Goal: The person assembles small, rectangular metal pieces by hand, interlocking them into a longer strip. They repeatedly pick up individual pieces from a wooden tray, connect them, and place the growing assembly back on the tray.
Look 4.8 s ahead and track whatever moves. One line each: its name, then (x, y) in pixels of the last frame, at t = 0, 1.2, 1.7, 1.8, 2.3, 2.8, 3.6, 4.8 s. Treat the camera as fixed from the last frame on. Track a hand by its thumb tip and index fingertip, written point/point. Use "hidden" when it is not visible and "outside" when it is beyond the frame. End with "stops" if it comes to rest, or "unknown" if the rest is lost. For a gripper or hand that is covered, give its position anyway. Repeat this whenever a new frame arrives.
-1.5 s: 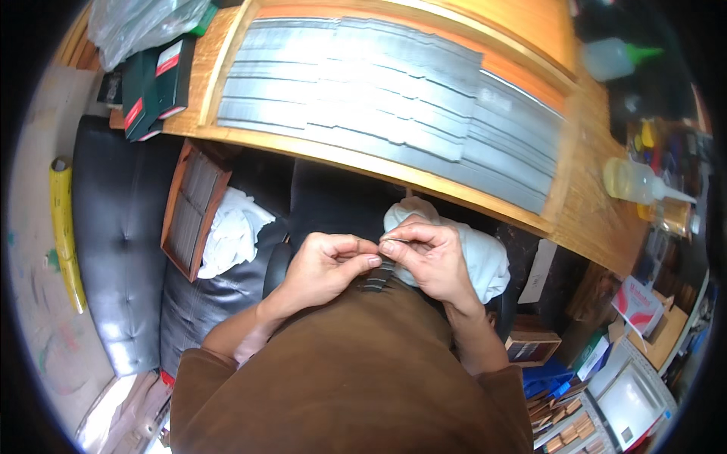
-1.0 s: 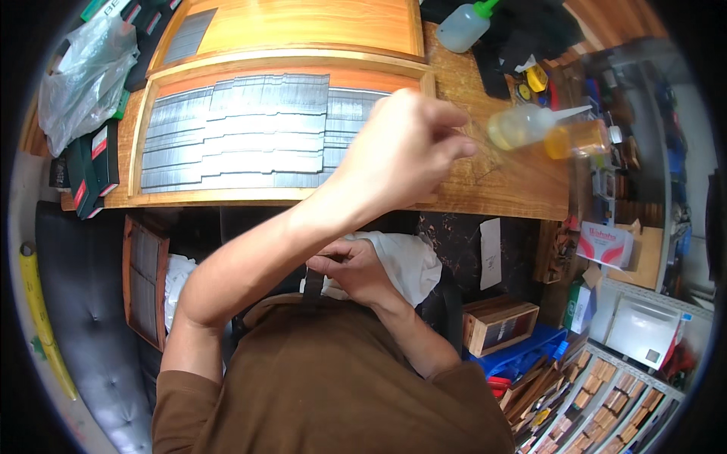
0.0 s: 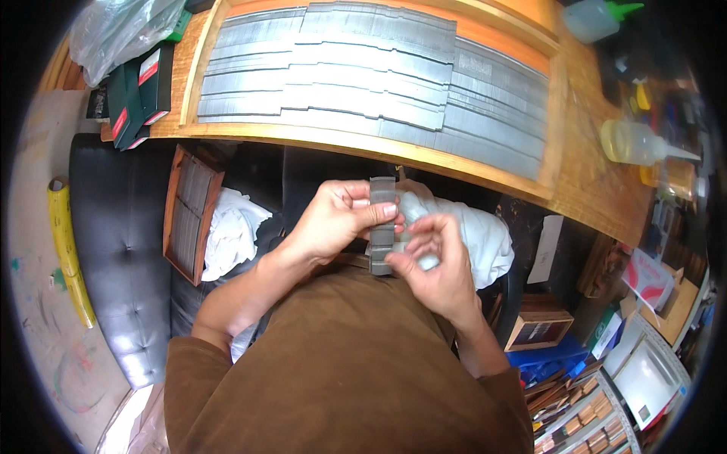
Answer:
bundle of thin metal needles: (382, 226) (393, 230) (380, 215) (371, 224) (348, 222) (357, 223) (357, 229) (357, 229)
left hand: (395, 207)/(399, 203) (411, 209)/(412, 210) (395, 203)/(397, 203) (377, 209)/(382, 202) (347, 213)/(354, 211) (358, 219)/(371, 206) (353, 221)/(363, 213) (353, 221)/(363, 216)
right hand: (392, 244)/(402, 233) (404, 262)/(413, 256) (390, 195)/(389, 181) (375, 204)/(376, 185) (341, 213)/(341, 197) (348, 211)/(356, 200) (352, 222)/(352, 207) (349, 222)/(353, 207)

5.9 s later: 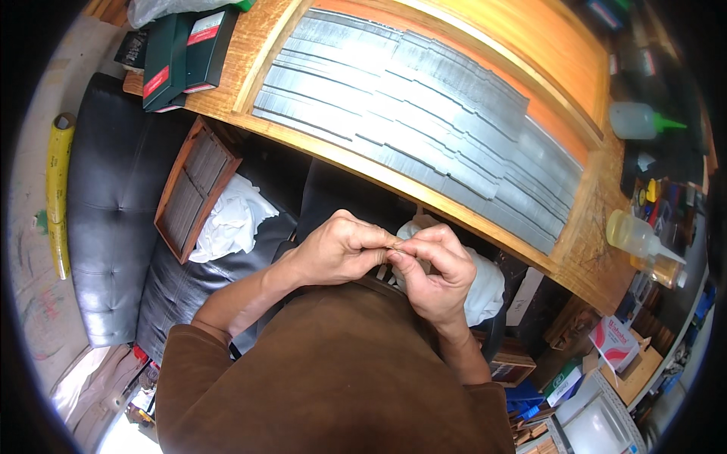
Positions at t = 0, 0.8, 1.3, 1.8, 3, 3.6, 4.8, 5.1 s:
bundle of thin metal needles: (390, 263) (417, 275) (598, 302) (448, 294) (472, 278) (487, 289) (450, 289) (450, 290)
left hand: (387, 254)/(405, 247) (417, 270)/(430, 259) (447, 277)/(457, 268) (454, 288)/(463, 281) (495, 274)/(498, 272) (497, 265)/(499, 263) (477, 270)/(475, 264) (476, 263)/(478, 262)
right hand: (389, 254)/(399, 245) (422, 268)/(431, 265) (616, 292)/(618, 290) (456, 282)/(468, 270) (434, 318)/(437, 313) (451, 322)/(455, 320) (422, 326)/(421, 324) (423, 326)/(422, 324)

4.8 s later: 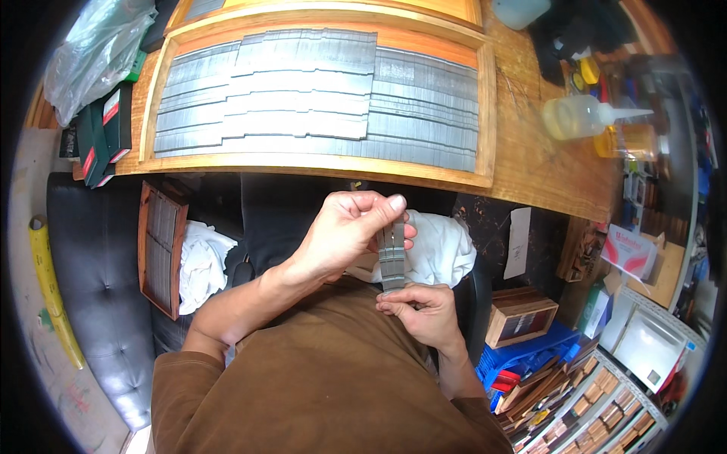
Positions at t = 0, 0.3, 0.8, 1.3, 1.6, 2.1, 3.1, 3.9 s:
bundle of thin metal needles: (392, 252) (393, 252) (392, 250) (395, 245) (393, 245) (374, 232) (351, 266) (346, 257)
left hand: (404, 221)/(403, 216) (398, 213)/(403, 212) (399, 219)/(406, 211) (385, 216)/(407, 207) (397, 233)/(409, 220) (385, 216)/(390, 211) (365, 247)/(369, 254) (359, 240)/(366, 238)
right hand: (386, 301)/(383, 299) (387, 301)/(385, 298) (388, 298)/(385, 294) (386, 297)/(385, 293) (383, 297)/(381, 294) (359, 294)/(356, 284) (359, 229)/(351, 227) (348, 214)/(341, 214)

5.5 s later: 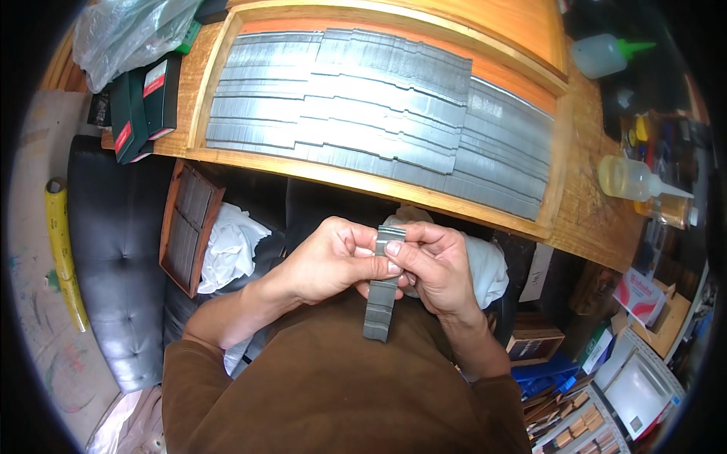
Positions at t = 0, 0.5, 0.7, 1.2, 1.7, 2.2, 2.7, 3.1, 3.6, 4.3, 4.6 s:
bundle of thin metal needles: (383, 284) (382, 284) (382, 283) (363, 212) outside outside outside hidden hidden hidden hidden
left hand: (398, 263)/(409, 259) (396, 265)/(407, 259) (397, 264)/(406, 265) (374, 217)/(379, 87) (242, 2)/outside (338, 35)/(337, 0) (345, 25)/outside (338, 16)/outside (312, 2)/outside (417, 170)/(425, 122) (416, 171)/(426, 121)
right hand: (392, 245)/(384, 234) (392, 247)/(382, 238) (392, 250)/(383, 239) (370, 219)/(370, 193) outside outside outside outside (472, 46)/(472, 46) (456, 122)/(478, 93) (456, 108)/(485, 93)

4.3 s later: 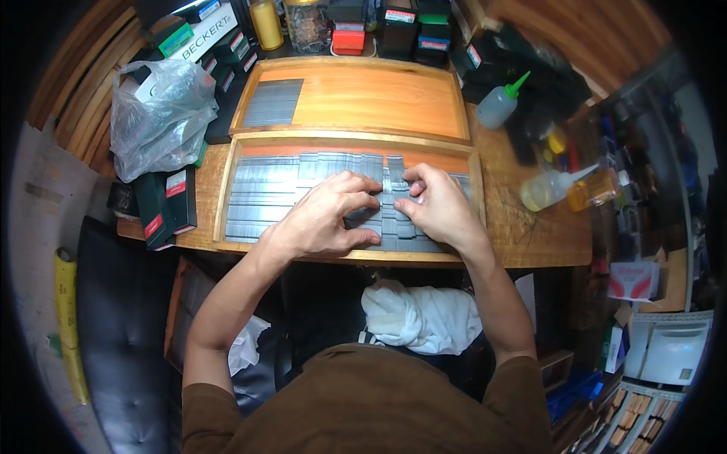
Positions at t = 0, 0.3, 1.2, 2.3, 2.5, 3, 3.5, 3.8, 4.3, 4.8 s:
bundle of thin metal needles: (396, 193) (400, 193) (372, 308) (395, 309) (396, 319) (394, 324) (393, 324) (394, 324) (396, 327) (401, 331)
left hand: (375, 242)/(374, 208) (375, 243)/(375, 208) (371, 298)/(374, 289) (405, 298)/(405, 290) (405, 306)/(406, 284) (401, 313)/(404, 291) (401, 314)/(405, 296) (402, 313)/(406, 293) (404, 315)/(409, 294) (410, 318)/(415, 299)
right hand: (398, 203)/(409, 178) (395, 193)/(415, 176) (376, 329)/(389, 305) (421, 343)/(426, 335) (526, 295)/(482, 285) (512, 290)/(468, 281) stops

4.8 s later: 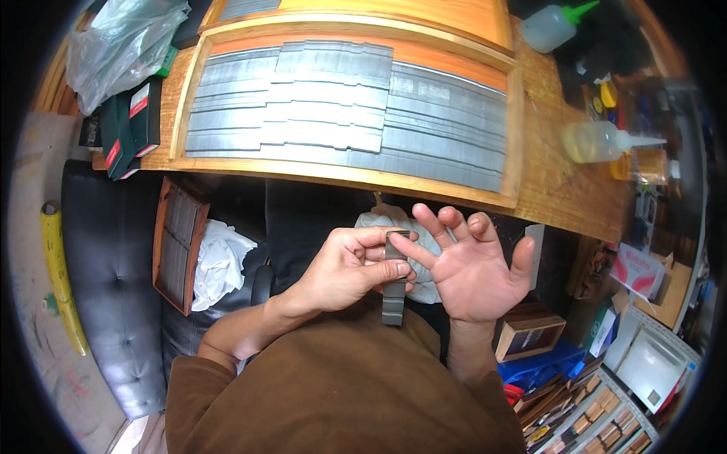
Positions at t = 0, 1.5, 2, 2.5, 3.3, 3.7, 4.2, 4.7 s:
bundle of thin metal needles: (394, 278) (387, 269) (382, 263) (381, 263) (380, 252) (376, 242) (340, 234) (391, 264)
left hand: (407, 264)/(417, 238) (398, 256)/(405, 227) (392, 250)/(399, 228) (391, 248)/(399, 227) (389, 232)/(394, 215) (387, 248)/(391, 231) (353, 236)/(353, 226) (399, 272)/(407, 261)
right hand: (535, 244)/(482, 230) (537, 242)/(492, 236) (524, 240)/(480, 235) (523, 250)/(485, 244) (386, 329)/(388, 306) (365, 302)/(362, 291) (375, 236)/(384, 221) (394, 264)/(400, 244)

